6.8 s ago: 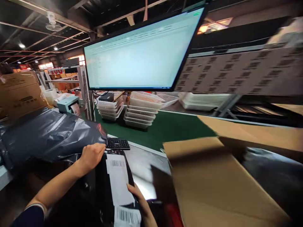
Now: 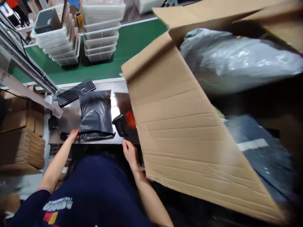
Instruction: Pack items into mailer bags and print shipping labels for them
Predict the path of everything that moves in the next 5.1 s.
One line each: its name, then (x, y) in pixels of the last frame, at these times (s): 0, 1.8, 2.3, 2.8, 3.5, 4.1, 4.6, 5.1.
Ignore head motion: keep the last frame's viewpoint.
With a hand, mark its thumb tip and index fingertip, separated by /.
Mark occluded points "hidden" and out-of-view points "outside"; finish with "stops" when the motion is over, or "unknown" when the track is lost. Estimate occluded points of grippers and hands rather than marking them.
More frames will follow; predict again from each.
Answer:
dark gray mailer bag: (96, 113) (84, 123) (82, 109) (89, 122) (90, 123) (88, 121) (86, 118) (90, 117)
left hand: (80, 127)/(80, 131) (70, 122)/(71, 124) (61, 89)/(60, 91) (79, 130)/(78, 131) (75, 138)/(84, 134) (76, 137)/(81, 133) (76, 128)/(78, 127) (80, 123)/(80, 121)

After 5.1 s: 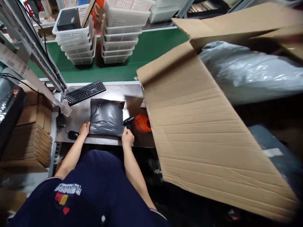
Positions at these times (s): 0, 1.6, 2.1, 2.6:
dark gray mailer bag: (107, 118) (114, 118) (114, 118) hidden
white shipping label: (9, 59) (13, 69) (8, 67) (74, 75)
left hand: (90, 123)/(89, 122) outside outside (82, 87)/(83, 88)

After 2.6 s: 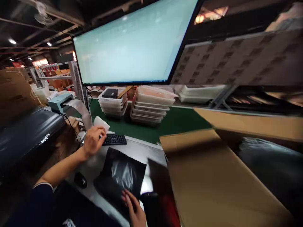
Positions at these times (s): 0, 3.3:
left hand: (103, 134)/(103, 135) (160, 226)/(169, 221)

